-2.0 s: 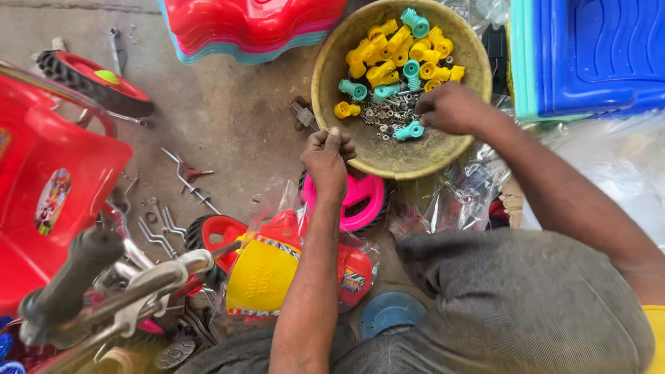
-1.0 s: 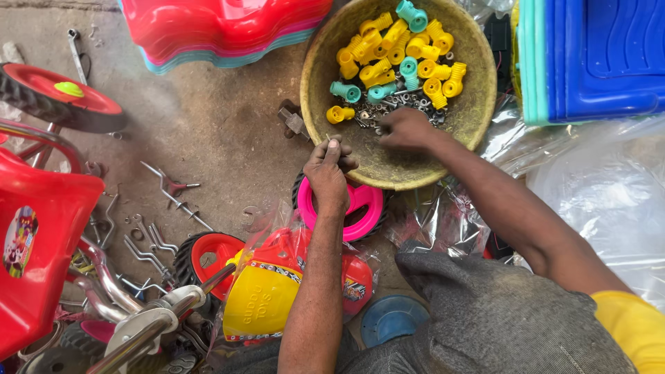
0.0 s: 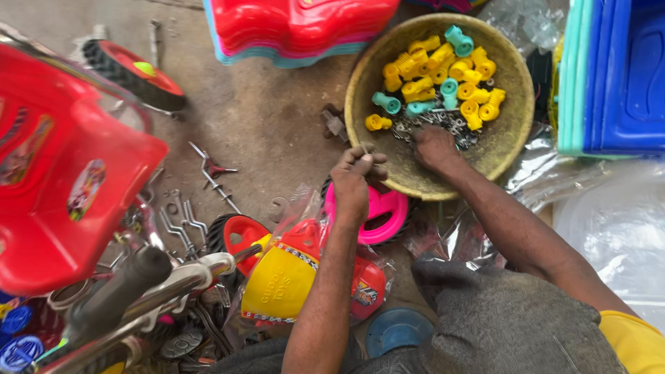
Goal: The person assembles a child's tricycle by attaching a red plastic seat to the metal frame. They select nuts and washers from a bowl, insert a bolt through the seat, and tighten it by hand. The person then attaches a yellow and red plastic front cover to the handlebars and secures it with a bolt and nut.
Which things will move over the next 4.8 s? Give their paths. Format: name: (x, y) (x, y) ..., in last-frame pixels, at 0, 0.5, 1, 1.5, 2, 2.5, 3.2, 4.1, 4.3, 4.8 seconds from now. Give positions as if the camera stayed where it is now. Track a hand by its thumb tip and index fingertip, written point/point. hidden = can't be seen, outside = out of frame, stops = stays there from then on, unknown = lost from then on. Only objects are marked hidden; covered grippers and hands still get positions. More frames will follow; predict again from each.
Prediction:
tricycle with red seat and chrome handlebars: (104, 239) (104, 239) (142, 258) (134, 258) (136, 256) (131, 258) (153, 249) (157, 243) (155, 243) (152, 247)
small metal bolt: (365, 150) (285, 183) (138, 245) (141, 249) (155, 238) hidden hidden (108, 199) (109, 202) (112, 210)
left hand: (368, 156)/(372, 144) (224, 281)/(203, 274) (115, 245)/(130, 236) (125, 247)/(130, 230) (136, 234)/(142, 216) (132, 233)/(132, 208) (82, 197)/(101, 191) (88, 203)/(90, 190) (88, 208)/(95, 193) (100, 214)/(107, 200)
right hand: (416, 145)/(417, 141) (422, 139)/(430, 129) (431, 142)/(437, 137) (434, 141)/(448, 137) (427, 134)/(438, 126) (225, 187)/(225, 161) (123, 153)/(137, 136) (118, 157)/(135, 126) (116, 157)/(135, 126) (113, 160)/(132, 130)

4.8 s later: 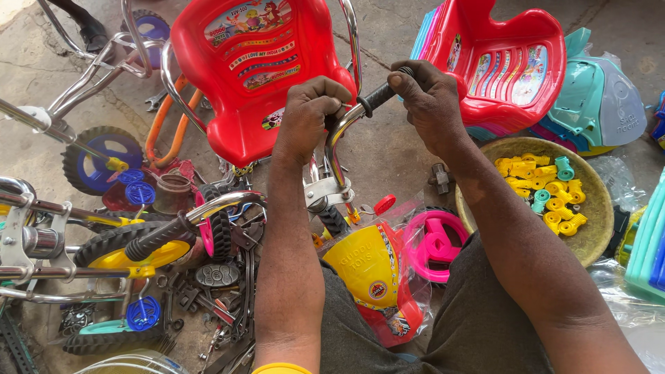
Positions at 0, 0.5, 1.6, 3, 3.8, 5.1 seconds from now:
tricycle with red seat and chrome handlebars: (294, 156) (291, 154) (291, 153) (299, 163) (291, 177) (305, 158)
yellow and red plastic front cover in clear wrap: (372, 276) (372, 276) (372, 276) (372, 276) (372, 274) (400, 300)
left hand: (337, 102)/(350, 98) (343, 104)/(354, 107) (345, 100)/(353, 96) (367, 105)/(364, 118) (334, 130)/(319, 134) (372, 359)/(358, 325)
right hand: (396, 76)/(392, 71) (395, 74)/(391, 69) (397, 74)/(393, 67) (413, 150)/(413, 148) (401, 232)/(404, 227) (472, 279)/(465, 260)

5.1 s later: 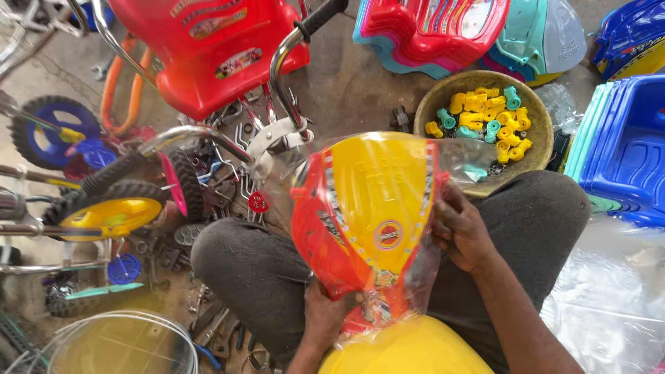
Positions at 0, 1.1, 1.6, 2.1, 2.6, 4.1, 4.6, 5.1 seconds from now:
tricycle with red seat and chrome handlebars: (255, 104) (255, 104) (255, 104) (237, 46) (246, 48) (251, 65) (271, 14) (263, 52)
yellow and red plastic front cover in clear wrap: (369, 223) (291, 169) (283, 140) (288, 114) (290, 116) (314, 113) (305, 127) (264, 153)
left hand: (358, 296)/(342, 269) (328, 235)/(329, 230) (266, 27)/outside (297, 67)/(286, 55) (299, 60)/(286, 55) (300, 49)/(284, 44) (291, 70)/(274, 58) (250, 98)/(251, 97)
right hand: (442, 206)/(436, 191) (340, 91)/(330, 95) (322, 84)/(313, 82) (325, 66)/(316, 70) (314, 63)/(307, 67) (385, 31)/(381, 43) (481, 148)/(478, 148) (473, 177)/(466, 171)

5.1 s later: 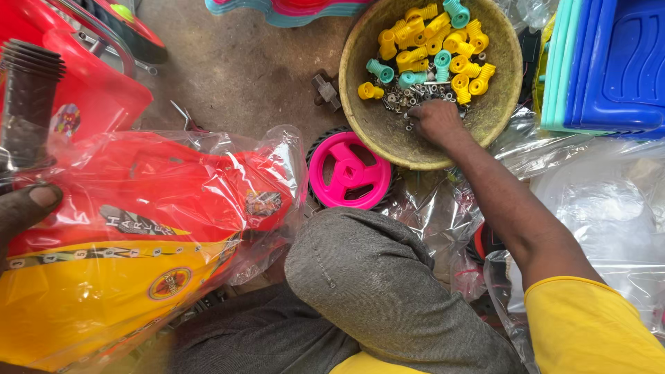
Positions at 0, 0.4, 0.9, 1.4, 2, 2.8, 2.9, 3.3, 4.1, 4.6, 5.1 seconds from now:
tricycle with red seat and chrome handlebars: (52, 125) (23, 120) outside (34, 195) (37, 200) (25, 211) (22, 211) (42, 215) (27, 202) (33, 199) (39, 197)
yellow and red plastic front cover in clear wrap: (130, 239) (137, 235) (148, 238) (152, 223) (160, 223) (156, 238) (156, 238) (162, 240) (155, 221) (159, 219) (161, 216)
small metal nut: hidden hidden hidden hidden hidden hidden hidden hidden hidden (111, 120) (98, 138)
left hand: (60, 201)/(75, 184) (59, 185)/(61, 168) (95, 163)/(71, 173) (109, 147)/(87, 142) (117, 145)/(99, 130) (105, 162)/(93, 152) (104, 162)/(89, 154) (97, 154)/(80, 157) (88, 147)/(78, 147) (92, 141)/(82, 137) (90, 146)/(91, 139)
right hand: (420, 122)/(411, 116) (410, 118)/(403, 116) (411, 114)/(417, 107) (218, 123)/(204, 107) (132, 141)/(126, 130) (126, 171)/(106, 162) (124, 164)/(107, 154) (166, 125)/(155, 112) (158, 129)/(159, 121) (126, 125)/(120, 113) (114, 145)/(100, 133)

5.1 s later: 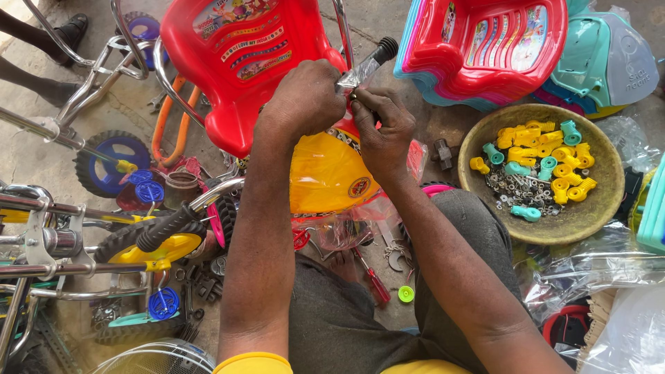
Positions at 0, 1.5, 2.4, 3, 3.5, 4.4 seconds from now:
tricycle with red seat and chrome handlebars: (275, 119) (280, 126) (278, 122) (280, 122) (277, 125) (268, 145)
left hand: (337, 101)/(333, 98) (349, 100)/(343, 94) (350, 102)/(344, 93) (352, 102)/(349, 92) (354, 103)/(353, 92) (321, 100)/(301, 84)
right hand: (356, 105)/(357, 94) (363, 92)/(370, 103) (363, 105)/(371, 105) (365, 104)/(374, 105) (366, 91)/(370, 101) (374, 136)/(384, 105)

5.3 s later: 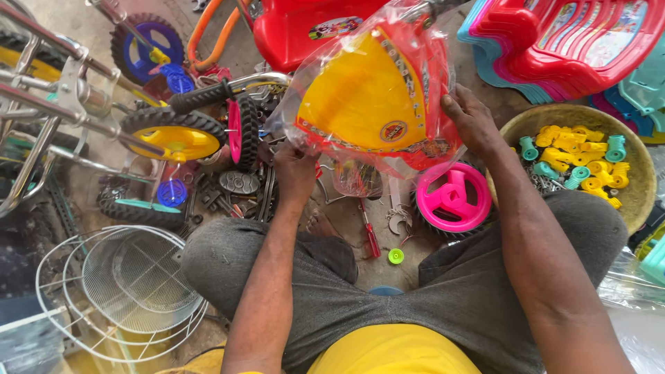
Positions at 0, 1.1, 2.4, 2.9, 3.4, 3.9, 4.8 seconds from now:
tricycle with red seat and chrome handlebars: (317, 62) (327, 51) (320, 54) (319, 48) (309, 37) (338, 9) (338, 9)
yellow and red plastic front cover in clear wrap: (369, 99) (347, 71) (351, 84) (351, 82) (341, 77) (355, 73) (355, 73)
left hand: (319, 146)/(315, 143) (333, 142)/(327, 130) (268, 118)/(218, 90) (262, 93)/(214, 91) (256, 95)/(221, 75) (481, 175)/(488, 159) (473, 188)/(471, 180)
right hand: (445, 99)/(443, 88) (378, 152)/(371, 150) (373, 156)/(371, 149) (371, 154)/(370, 147) (414, 150)/(416, 146) (545, 189)/(542, 182) (537, 181)/(539, 176)

